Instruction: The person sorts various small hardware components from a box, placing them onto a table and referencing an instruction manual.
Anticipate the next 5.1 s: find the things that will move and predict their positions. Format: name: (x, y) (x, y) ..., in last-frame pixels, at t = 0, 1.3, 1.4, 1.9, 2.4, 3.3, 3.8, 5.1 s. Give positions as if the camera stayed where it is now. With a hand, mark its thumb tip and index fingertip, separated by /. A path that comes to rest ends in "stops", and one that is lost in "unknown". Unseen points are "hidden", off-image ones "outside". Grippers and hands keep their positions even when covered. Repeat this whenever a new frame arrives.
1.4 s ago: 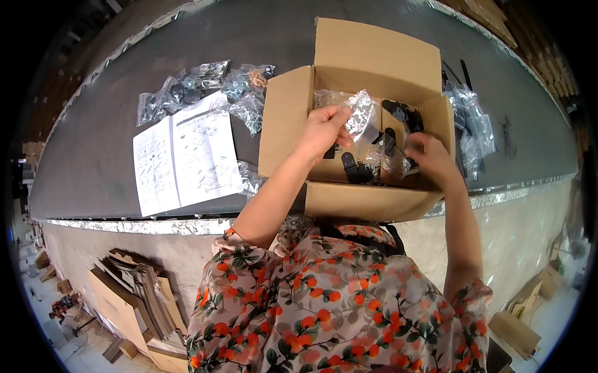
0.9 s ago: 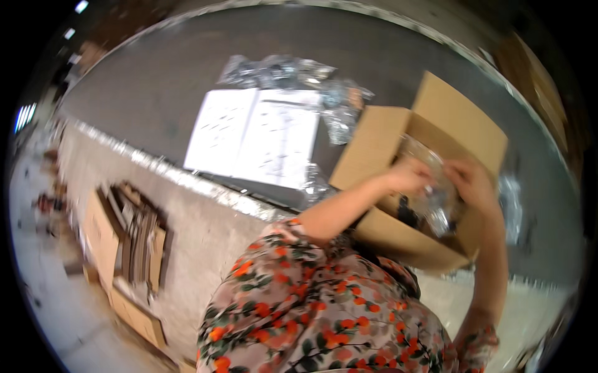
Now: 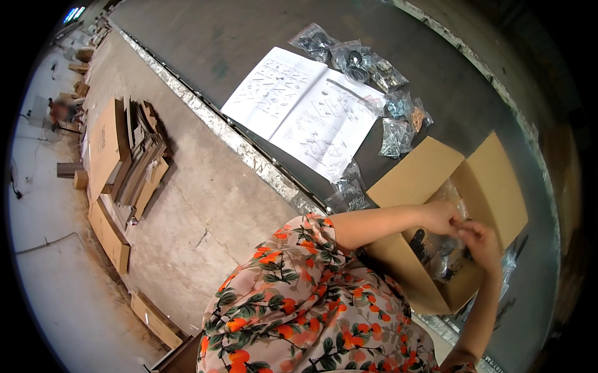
small clear zip bag: (450, 244) (453, 240) (452, 240) (453, 247) (450, 252) (442, 251) (440, 248) (444, 255)
left hand: (455, 236)/(451, 231) (457, 229)/(457, 227) (456, 227)/(456, 225) (458, 232)/(456, 230) (461, 239)/(455, 230) (442, 244)/(440, 240) (442, 245)/(436, 239) (443, 257)/(444, 247)
right hand: (461, 231)/(460, 229) (469, 236)/(473, 225) (469, 236)/(473, 225) (466, 238)/(466, 231) (464, 239)/(460, 240) (450, 248)/(447, 249) (446, 247)/(452, 243) (447, 253)/(450, 247)

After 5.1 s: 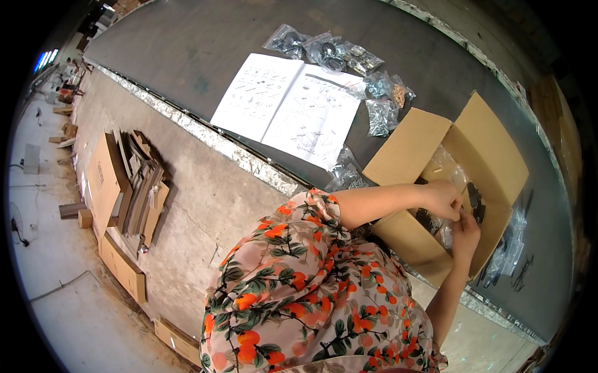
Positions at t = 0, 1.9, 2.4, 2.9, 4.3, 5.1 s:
small clear zip bag: (451, 222) (441, 174) (383, 176) (393, 189) (437, 187) (434, 195)
black square plastic parts: hidden hidden (421, 186) (421, 186) (471, 186) (456, 192)
left hand: (451, 223)/(449, 214) (454, 180)/(451, 156) (395, 156)/(381, 138) (400, 168)/(387, 153) (448, 200)/(444, 174) (440, 206)/(435, 187)
right hand: (455, 220)/(456, 214) (497, 249)/(492, 249) (491, 228)/(489, 227) (456, 206)/(457, 198) (480, 175)/(465, 173) (454, 184)/(451, 185)

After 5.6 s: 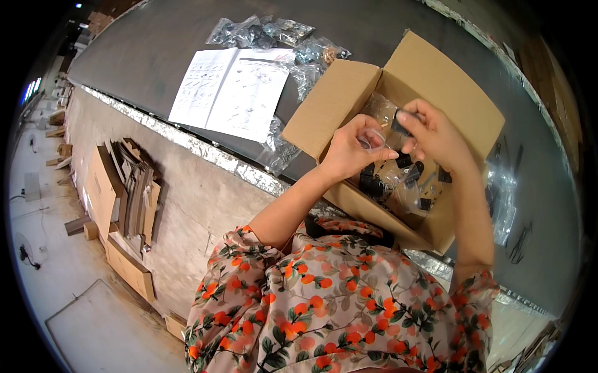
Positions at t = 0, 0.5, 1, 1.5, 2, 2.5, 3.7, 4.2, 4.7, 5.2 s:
small clear zip bag: (373, 143) (380, 152) (381, 154) (378, 152) (380, 146) (383, 151) (385, 157) stops
black square plastic parts: (403, 123) (379, 142) (377, 147) (373, 143) (375, 140) (379, 148) hidden (379, 163) (380, 161) (384, 149)
left hand: (392, 156)/(378, 133) (396, 158)/(379, 128) (395, 158)/(379, 133) (396, 155)/(382, 121) (395, 153)/(384, 120) (396, 160)/(388, 126) (397, 172)/(380, 155) (390, 140)/(391, 145) (389, 149)/(387, 153) (384, 149)/(382, 143)
right hand: (401, 116)/(400, 121) (387, 142)/(388, 137) (379, 140)/(378, 136) (378, 135)/(380, 123) (385, 146)/(379, 127) (387, 143)/(384, 139) (389, 154)/(382, 161) (399, 143)/(395, 156) (389, 156)/(392, 158) (386, 158)/(391, 159)

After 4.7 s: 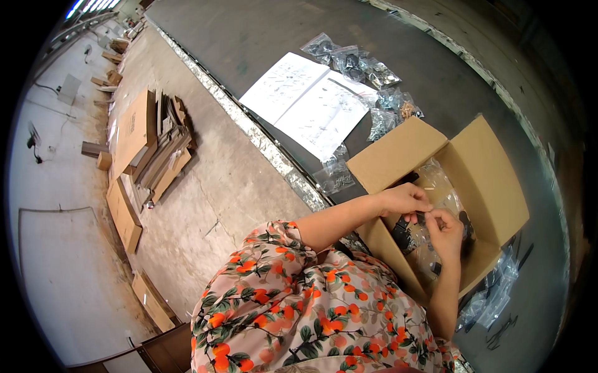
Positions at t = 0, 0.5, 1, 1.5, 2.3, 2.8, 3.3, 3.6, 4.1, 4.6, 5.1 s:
small clear zip bag: (422, 218) (422, 216) (441, 197) (434, 198) (433, 196) (431, 199) (431, 199) (430, 194) (437, 201) (425, 190) (427, 203)
black square plastic parts: (420, 217) (428, 208) (436, 198) (434, 198) (434, 195) (430, 200) (425, 202) (422, 197) (435, 205) (418, 204) (419, 212)
left hand: (429, 210)/(426, 213) (425, 209)/(424, 204) (431, 177)/(438, 200) (427, 176)/(426, 186) (425, 189)/(432, 182) (425, 200)/(437, 189) (424, 183)/(433, 185) (426, 174)/(433, 187) (429, 197)/(442, 188) (425, 181)/(431, 188) (428, 188)/(432, 194)
right hand: (427, 216)/(429, 218) (423, 217)/(426, 219) (454, 205)/(455, 206) (444, 209)/(450, 199) (445, 204)/(447, 196) (442, 205)/(443, 191) (449, 202)/(450, 189) (452, 192)/(453, 181) (450, 194)/(449, 185) (451, 193)/(450, 183) (445, 195)/(443, 197)

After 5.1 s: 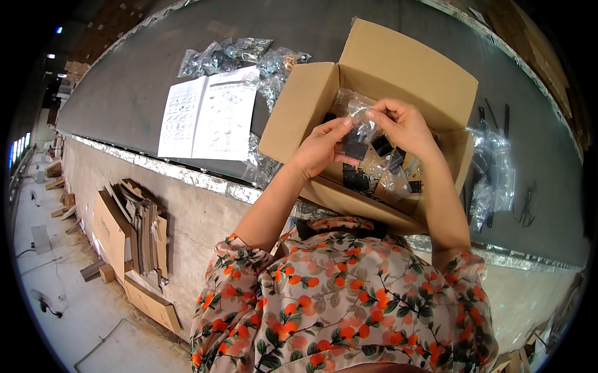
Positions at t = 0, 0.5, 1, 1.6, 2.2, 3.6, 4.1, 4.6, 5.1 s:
small clear zip bag: (357, 135) (353, 137) (356, 144) (352, 136) (360, 146) (367, 133) (271, 129) (251, 137) (260, 101)
black square plastic parts: (355, 149) (359, 151) (356, 158) (348, 148) (358, 151) (362, 154) (273, 142) (254, 143) (260, 109)
crumpled clear plastic bag: (394, 183) (394, 183) (394, 183) (394, 183) (394, 183) (401, 178) (376, 168) (391, 170) (391, 169)
left hand: (347, 121)/(359, 123) (358, 142)/(360, 129) (347, 130)/(350, 125) (341, 123)/(343, 120) (359, 132)/(358, 132) (356, 115)/(359, 130) (250, 104)/(260, 114) (244, 132)/(244, 125) (255, 97)/(255, 88)
right hand: (370, 117)/(371, 118) (365, 132)/(369, 135) (368, 133)/(369, 120) (368, 129)/(368, 129) (367, 136)/(368, 136) (405, 144)/(418, 162) (374, 161)/(383, 176) (389, 172)/(397, 185) (385, 173)/(391, 184)

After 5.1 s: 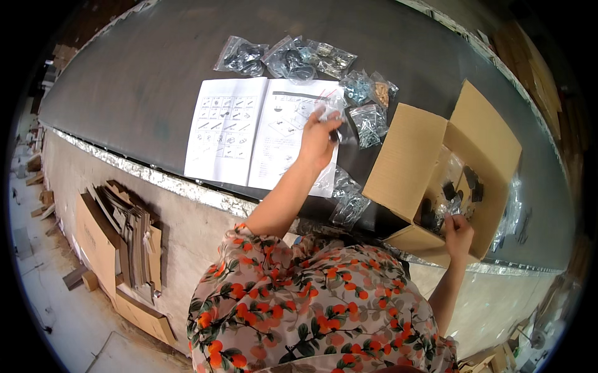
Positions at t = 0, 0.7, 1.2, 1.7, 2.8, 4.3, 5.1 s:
small clear zip bag: (335, 126) (358, 86) (331, 134) (336, 144) (331, 146) (331, 144) (333, 139)
black square plastic parts: (335, 135) (361, 92) (332, 141) (337, 152) (330, 155) (330, 153) (332, 150)
left hand: (336, 122)/(324, 107) (358, 76)/(355, 73) (312, 117)/(321, 116) (322, 131)/(333, 122) (308, 127)/(320, 125) (308, 126)/(325, 129) (335, 140)/(315, 124)
right hand: (448, 215)/(449, 223) (449, 213)/(451, 223) (449, 209)/(451, 219) (447, 208)/(448, 215) (447, 205)/(448, 216) (445, 203)/(447, 211) (445, 201)/(446, 211)

